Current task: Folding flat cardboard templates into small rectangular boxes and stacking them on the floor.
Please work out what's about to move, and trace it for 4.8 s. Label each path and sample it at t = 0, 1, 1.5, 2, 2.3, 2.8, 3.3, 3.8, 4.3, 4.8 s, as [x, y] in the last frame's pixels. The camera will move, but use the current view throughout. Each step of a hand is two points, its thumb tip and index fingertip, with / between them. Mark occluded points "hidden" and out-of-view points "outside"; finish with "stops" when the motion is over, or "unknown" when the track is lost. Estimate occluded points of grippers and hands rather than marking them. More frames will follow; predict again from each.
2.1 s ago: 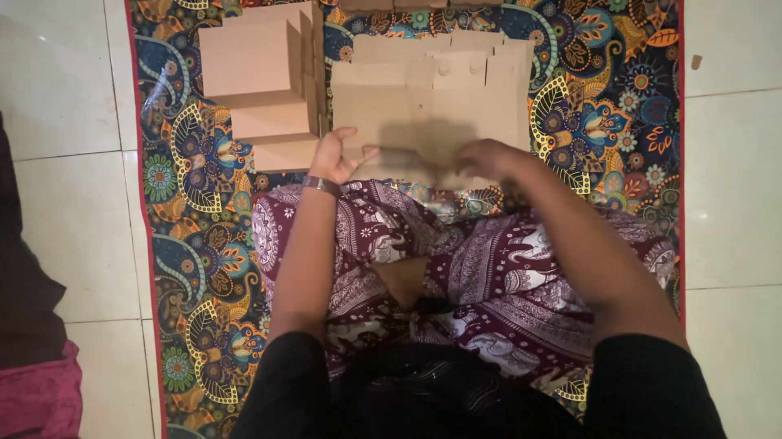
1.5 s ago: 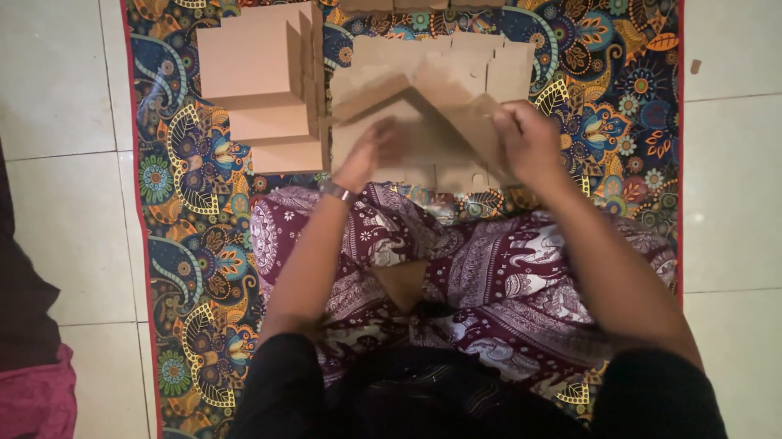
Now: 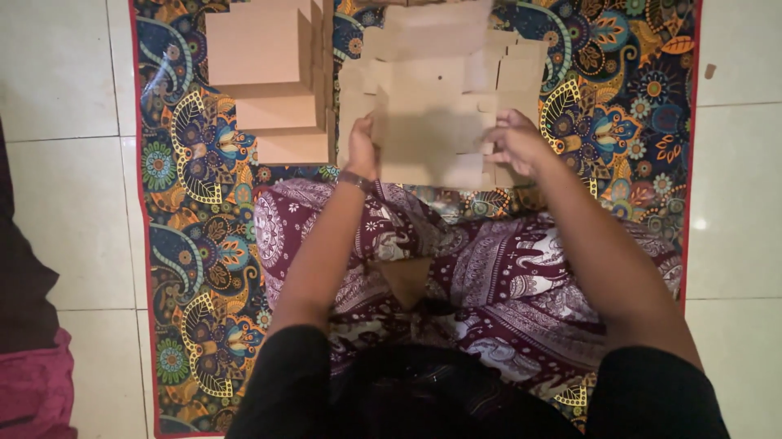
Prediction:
brown cardboard box template: [433, 104] [428, 108] [429, 104] [439, 116] [433, 131] [435, 142] [433, 139] [438, 168] [439, 182] [436, 181]
left hand: [368, 116]/[378, 105] [407, 169]/[409, 149] [409, 168]/[410, 139] [394, 150]/[404, 139] [377, 152]/[365, 147] [403, 152]/[410, 146] [417, 156]/[412, 136] [406, 167]/[403, 167] [400, 145]/[404, 131] [411, 159]/[414, 137]
right hand: [486, 141]/[490, 112] [461, 176]/[445, 148] [451, 167]/[446, 150] [473, 133]/[473, 137] [479, 158]/[483, 157] [460, 172]/[458, 154] [446, 166]/[453, 152] [479, 170]/[469, 165] [490, 164]/[494, 134] [455, 150]/[457, 141]

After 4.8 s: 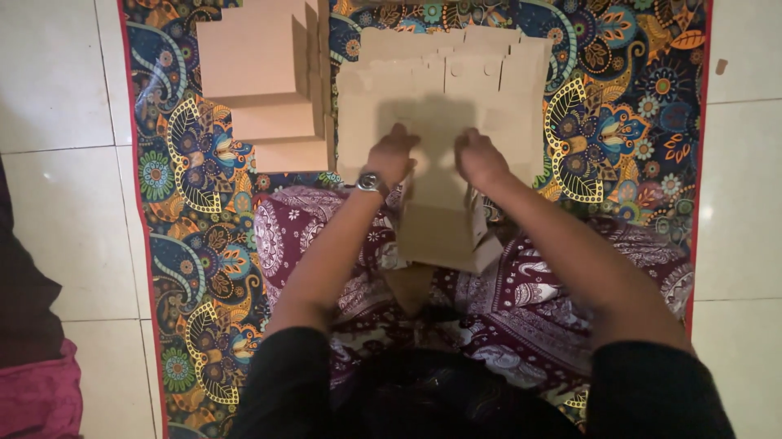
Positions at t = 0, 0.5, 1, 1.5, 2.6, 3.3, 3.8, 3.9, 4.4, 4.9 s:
brown cardboard box template: [439, 183] [442, 180] [443, 177] [442, 179] [440, 187] [439, 191] [443, 138] [440, 143] [441, 127] [451, 169]
left hand: [413, 161]/[417, 138] [402, 131]/[387, 116] [415, 134]/[418, 111] [418, 140]/[411, 106] [400, 150]/[409, 136] [413, 133]/[414, 129] [405, 128]/[404, 116] [404, 124]/[405, 112] [391, 115]/[398, 104] [384, 130]/[407, 113]
right hand: [458, 153]/[461, 143] [493, 127]/[497, 122] [476, 146]/[468, 109] [469, 136]/[474, 108] [477, 139]/[471, 132] [460, 126]/[466, 137] [482, 86]/[529, 55] [472, 105]/[495, 88] [499, 107]/[500, 92] [509, 106]/[496, 92]

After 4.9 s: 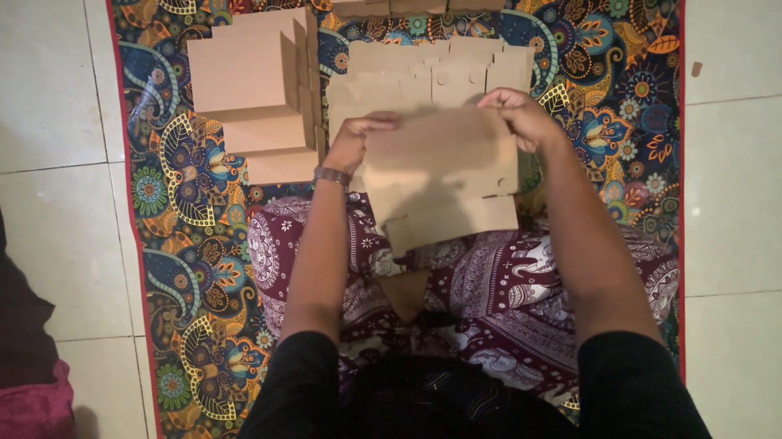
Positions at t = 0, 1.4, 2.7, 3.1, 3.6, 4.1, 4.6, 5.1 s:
brown cardboard box template: [440, 177] [427, 122] [423, 117] [429, 117] [431, 104] [434, 99] [433, 98] [432, 109]
left hand: [372, 141]/[394, 123] [391, 135]/[383, 114] [406, 182]/[418, 169] [409, 187]/[416, 192] [406, 165]/[401, 168] [406, 167]/[415, 144] [412, 168]/[413, 157] [411, 133]/[416, 124]
right hand: [493, 113]/[480, 101] [466, 112]/[462, 89] [461, 126]/[456, 102] [487, 76]/[503, 45] [459, 161]/[462, 167] [451, 151]/[450, 150] [445, 174]/[442, 160] [450, 125]/[437, 108]

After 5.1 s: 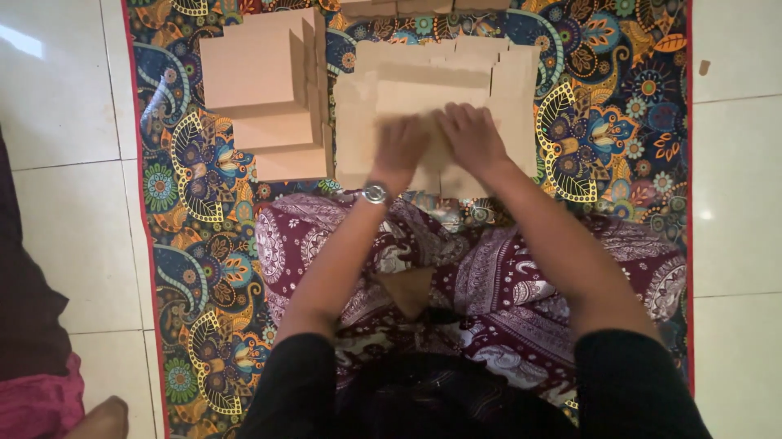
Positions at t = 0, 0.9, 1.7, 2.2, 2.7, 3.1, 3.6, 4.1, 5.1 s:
left hand: [413, 139]/[419, 131] [434, 185]/[437, 148] [420, 155]/[420, 144] [376, 149]/[381, 143] [376, 158]/[386, 160] [386, 155]/[389, 155] [413, 168]/[413, 169] [419, 168]/[416, 170] [410, 155]/[389, 135]
right hand: [451, 131]/[438, 114] [451, 144]/[449, 128] [485, 86]/[490, 108] [450, 174]/[443, 153] [421, 171]/[426, 168] [423, 175]/[429, 180] [422, 166]/[425, 166] [428, 172]/[425, 164] [480, 158]/[480, 150]

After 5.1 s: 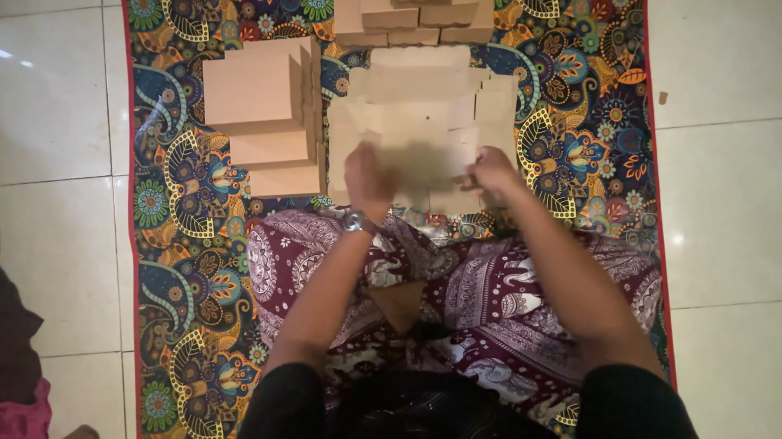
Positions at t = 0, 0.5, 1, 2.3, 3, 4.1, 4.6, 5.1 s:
brown cardboard box template: [418, 124] [409, 122] [417, 117] [420, 125] [416, 128] [434, 147] [439, 156] [442, 152]
left hand: [402, 167]/[383, 150] [419, 165]/[417, 161] [430, 174]/[434, 159] [433, 176]/[439, 161] [384, 148]/[348, 129] [408, 158]/[412, 157] [411, 160]/[413, 160] [416, 160]/[419, 160]
right hand: [468, 172]/[467, 165] [446, 174]/[447, 160] [440, 174]/[450, 159] [439, 164]/[448, 162] [449, 172]/[457, 157] [425, 160]/[425, 156] [423, 163]/[424, 160] [425, 156]/[427, 156]

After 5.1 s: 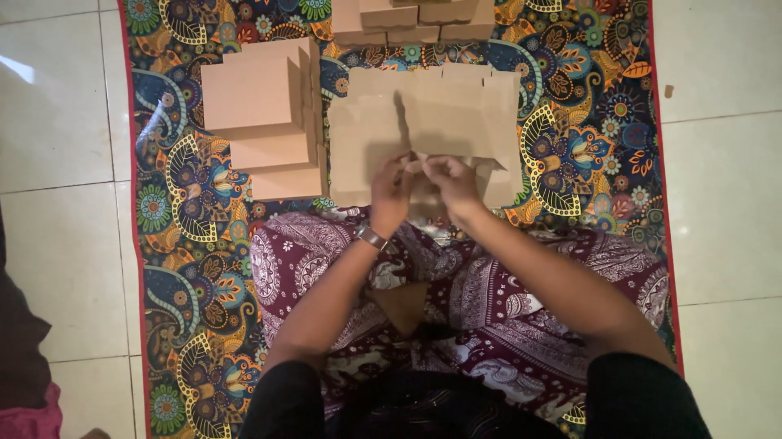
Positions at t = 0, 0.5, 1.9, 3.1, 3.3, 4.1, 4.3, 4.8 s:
brown cardboard box template: [440, 156] [455, 151] [396, 159] [403, 152] [406, 160] stops
left hand: [414, 164]/[416, 164] [424, 168]/[422, 179] [400, 164]/[405, 148] [428, 179]/[429, 166] [419, 173]/[425, 162] [425, 177]/[423, 164] [434, 178]/[431, 161] [422, 178]/[430, 169]
right hand: [422, 161]/[425, 160] [424, 182]/[419, 175] [411, 204]/[423, 157] [438, 167]/[435, 165] [438, 167]/[434, 168] [432, 175]/[437, 169] [432, 178]/[438, 165] [427, 181]/[435, 165]

